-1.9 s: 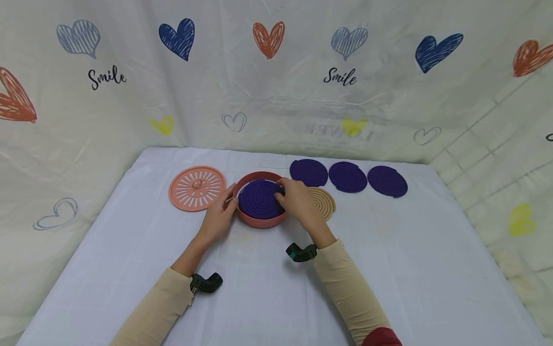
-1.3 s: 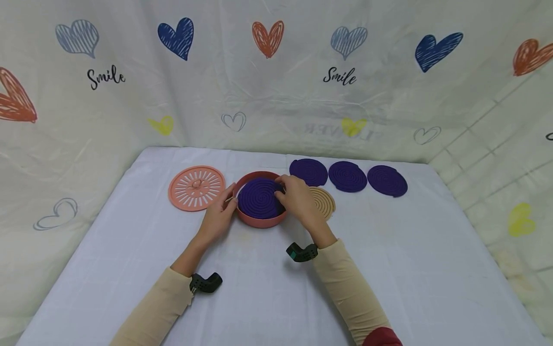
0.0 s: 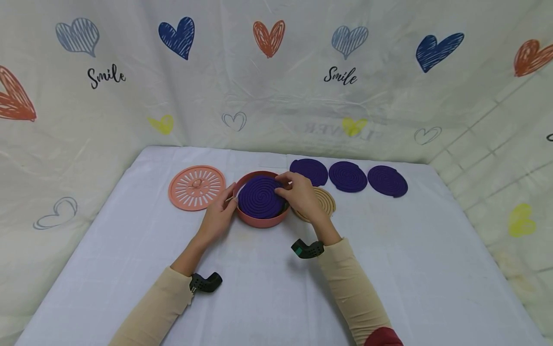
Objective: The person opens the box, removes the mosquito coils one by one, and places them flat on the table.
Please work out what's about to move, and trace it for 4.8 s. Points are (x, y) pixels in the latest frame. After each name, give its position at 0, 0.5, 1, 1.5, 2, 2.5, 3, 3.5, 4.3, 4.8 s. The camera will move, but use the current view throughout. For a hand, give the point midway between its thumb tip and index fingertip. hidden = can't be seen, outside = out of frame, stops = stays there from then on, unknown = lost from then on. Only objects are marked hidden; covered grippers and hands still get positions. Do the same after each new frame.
purple mosquito coil: (261, 197) (261, 197) (261, 197) (261, 196) (264, 192) (266, 191) (267, 191) (270, 189) (284, 188) (291, 189)
right hand: (283, 185) (280, 188) (279, 190) (278, 189) (282, 186) (284, 184) (285, 184) (289, 183) (304, 184) (313, 184)

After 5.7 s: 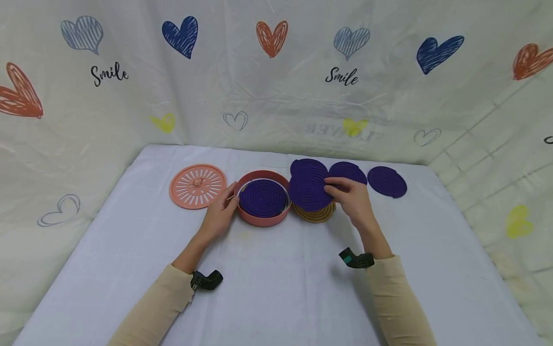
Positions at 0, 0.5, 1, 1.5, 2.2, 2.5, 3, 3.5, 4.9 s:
purple mosquito coil: (311, 188) (319, 188) (325, 189) (333, 189) (341, 193) (346, 195) (352, 199) (358, 201) (359, 210)
right hand: (332, 184) (341, 185) (348, 185) (355, 187) (364, 190) (368, 191) (373, 196) (378, 198) (378, 206)

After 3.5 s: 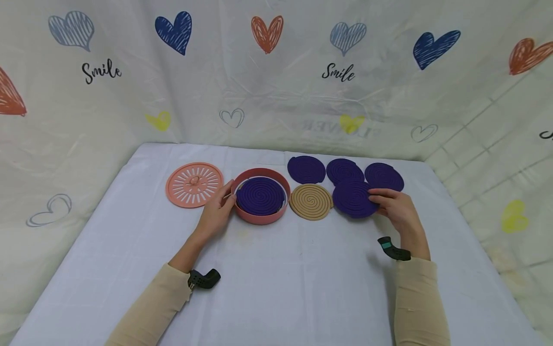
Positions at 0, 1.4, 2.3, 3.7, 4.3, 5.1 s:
right hand: (376, 194) (376, 203) (376, 205) (382, 203) (384, 202) (386, 193)

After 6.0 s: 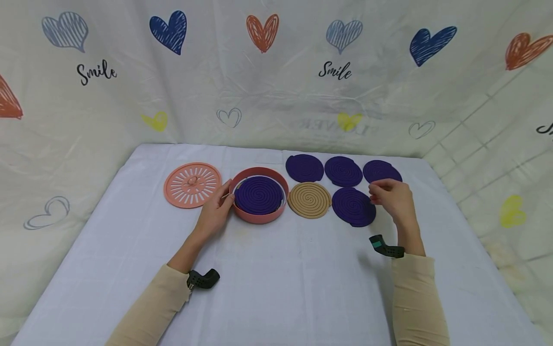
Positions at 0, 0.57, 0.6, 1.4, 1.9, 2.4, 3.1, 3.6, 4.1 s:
right hand: (379, 186) (376, 182) (376, 182) (374, 177) (370, 175) (362, 172) (349, 168) (337, 166) (324, 165)

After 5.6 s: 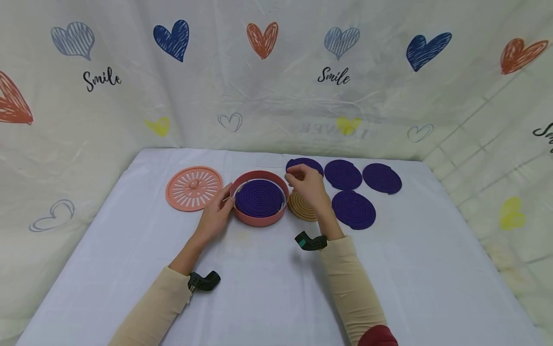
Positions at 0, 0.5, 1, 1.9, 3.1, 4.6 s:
right hand: (294, 173) (286, 179) (280, 183) (279, 189) (279, 185) (272, 190)

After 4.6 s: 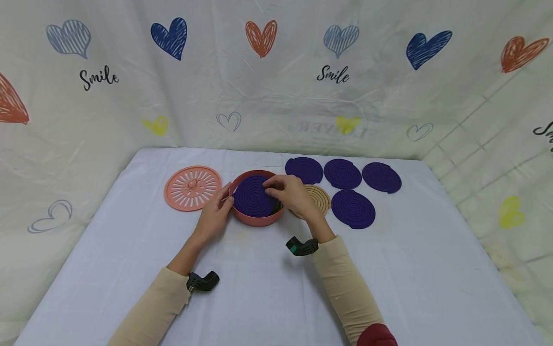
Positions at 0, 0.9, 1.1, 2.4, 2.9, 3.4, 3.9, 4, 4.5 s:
purple mosquito coil: (256, 196) (256, 196) (256, 195) (258, 188) (265, 185) (274, 181) (286, 177) (289, 177) (305, 176)
right hand: (272, 190) (271, 190) (271, 189) (277, 183) (285, 180) (295, 178) (307, 175) (310, 175) (326, 174)

